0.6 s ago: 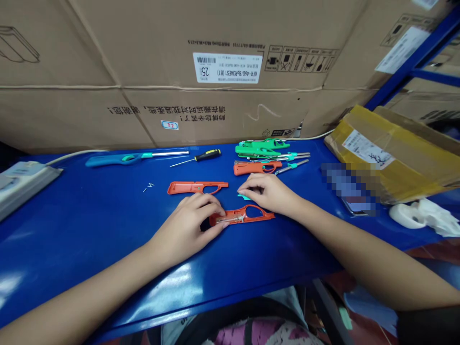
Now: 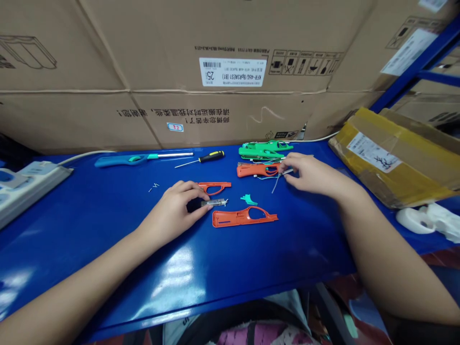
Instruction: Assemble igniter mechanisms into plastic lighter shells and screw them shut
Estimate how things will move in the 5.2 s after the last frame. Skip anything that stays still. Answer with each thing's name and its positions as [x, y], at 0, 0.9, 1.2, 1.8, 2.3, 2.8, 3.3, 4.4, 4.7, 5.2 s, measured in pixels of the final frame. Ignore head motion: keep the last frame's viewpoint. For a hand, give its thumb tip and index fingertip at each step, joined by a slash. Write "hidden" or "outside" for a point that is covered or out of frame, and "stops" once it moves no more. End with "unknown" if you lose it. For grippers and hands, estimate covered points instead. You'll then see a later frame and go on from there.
orange lighter shell half (base): [244, 218] [239, 222] [240, 222] [235, 225] [225, 225] stops
metal nozzle tube with wired igniter: [291, 171] [283, 175] [276, 193] [266, 192] [256, 189] [256, 189] [266, 192] [261, 201] [261, 200] [262, 207]
left hand: [211, 205]/[210, 199] [220, 223]/[220, 215] [227, 234]/[225, 220] [221, 235]/[221, 223] [207, 235]/[208, 226] [210, 233]/[214, 222] [214, 227]/[215, 215] [213, 206]/[218, 204] [211, 208]/[217, 206] [213, 211]/[216, 209]
right hand: [287, 175]/[280, 175] [274, 181]/[274, 180] [263, 196]/[263, 197] [255, 201]/[257, 198] [247, 209]/[250, 209] [245, 210]/[247, 211] [256, 195]/[257, 192] [253, 205]/[254, 203] [248, 203]/[246, 209] [246, 212]/[249, 217]

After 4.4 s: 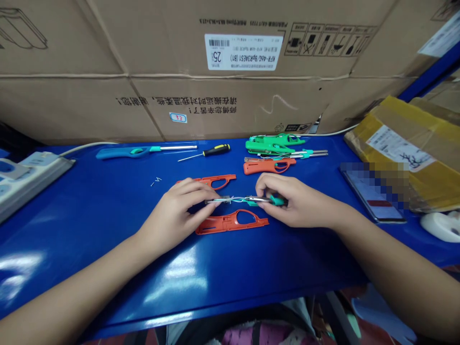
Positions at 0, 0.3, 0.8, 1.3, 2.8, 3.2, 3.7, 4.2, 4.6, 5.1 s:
teal plastic trigger: [252, 203] [252, 203] [252, 203] [252, 203] [252, 203] [252, 203] [251, 201] [248, 209] [243, 214] [243, 206]
metal nozzle tube with wired igniter: [272, 200] [272, 200] [273, 207] [276, 213] [281, 220] [278, 218] [270, 220] [261, 223] [264, 223] [267, 223]
left hand: [218, 204]/[223, 202] [216, 207]/[222, 204] [218, 211]/[221, 208] [216, 212]/[225, 208] [231, 214]/[236, 212] [229, 217]/[236, 214] stops
right hand: [262, 204]/[263, 203] [257, 203]/[255, 209] [255, 212]/[257, 217] [259, 217]/[259, 220] [273, 225]/[272, 226] [266, 217]/[267, 215] [255, 206]/[249, 198] [253, 216]/[245, 206] [247, 219]/[240, 210] [246, 209]/[243, 201]

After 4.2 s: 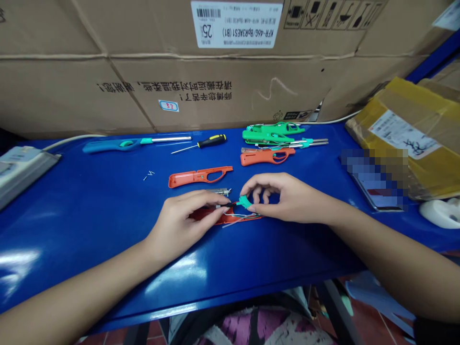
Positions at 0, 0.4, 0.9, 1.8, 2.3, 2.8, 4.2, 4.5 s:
teal plastic trigger: [244, 202] [239, 207] [239, 199] [241, 191] [242, 193] [240, 190] [241, 209] [239, 210]
metal nozzle tube with wired igniter: [258, 216] [261, 216] [264, 216] [269, 212] [271, 212] [279, 210] [266, 213] [263, 216]
right hand: [250, 208]/[241, 198] [244, 212]/[237, 203] [242, 201]/[240, 193] [240, 197]/[238, 196] [241, 200]/[240, 194] [243, 197]/[241, 185] [238, 207]/[238, 205] [235, 208]/[236, 205]

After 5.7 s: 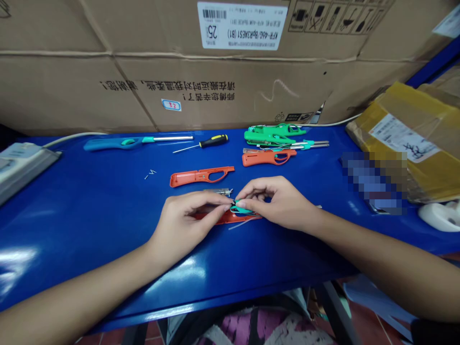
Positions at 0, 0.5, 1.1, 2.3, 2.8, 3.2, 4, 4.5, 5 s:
metal nozzle tube with wired igniter: [282, 211] [282, 211] [281, 211] [271, 212] [272, 212] [271, 211] [271, 209] [277, 207] [280, 207]
left hand: [226, 207]/[231, 204] [227, 204]/[230, 203] [228, 207]/[230, 206] [225, 212]/[230, 212] [227, 214]/[230, 213] [228, 214]/[232, 212] [228, 211]/[232, 208] stops
right hand: [238, 205]/[238, 204] [239, 211]/[233, 204] [239, 208]/[237, 202] [248, 217]/[235, 217] [248, 216]/[236, 217] [248, 216]/[237, 216] [245, 212]/[236, 210] [244, 210]/[234, 208] [242, 209]/[232, 206]

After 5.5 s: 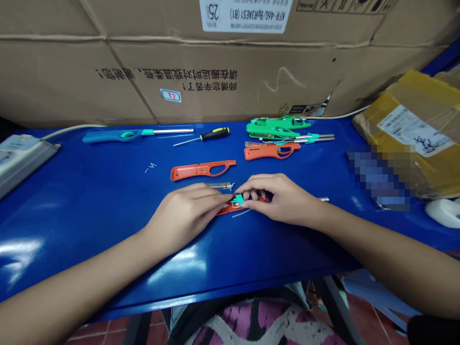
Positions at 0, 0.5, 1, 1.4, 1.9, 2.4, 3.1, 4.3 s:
left hand: [224, 207]/[233, 202] [225, 207]/[233, 204] [225, 209]/[233, 205] [223, 209]/[232, 205] [224, 205]/[231, 202] [226, 207]/[229, 196] [226, 207]/[226, 203] [236, 204]/[235, 211]
right hand: [243, 202]/[236, 198] [242, 206]/[246, 204] [245, 206]/[248, 212] [253, 204]/[248, 210] [253, 202]/[247, 208] [252, 203]/[245, 203] [244, 206]/[243, 195] [241, 203]/[237, 194]

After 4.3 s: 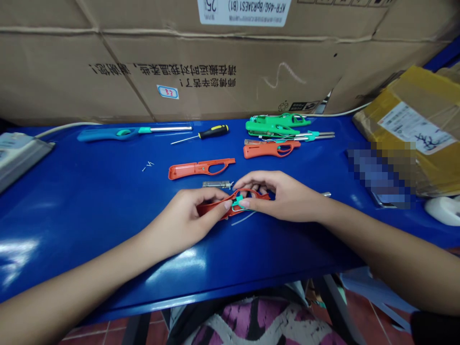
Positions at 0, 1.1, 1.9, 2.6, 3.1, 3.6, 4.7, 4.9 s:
metal nozzle tube with wired igniter: [286, 198] [277, 198] [283, 196] [286, 196] [287, 195] [287, 196] [293, 191] [291, 189]
left hand: [235, 203]/[234, 211] [234, 201]/[228, 209] [232, 204]/[231, 200] [232, 204]/[236, 198] [228, 198]/[234, 194] [231, 209]/[233, 204] stops
right hand: [241, 202]/[237, 193] [247, 188]/[246, 184] [243, 206]/[237, 191] [241, 199]/[238, 195] [242, 196]/[239, 187] [268, 201]/[264, 199] [282, 197]/[282, 199] [280, 196]/[280, 198]

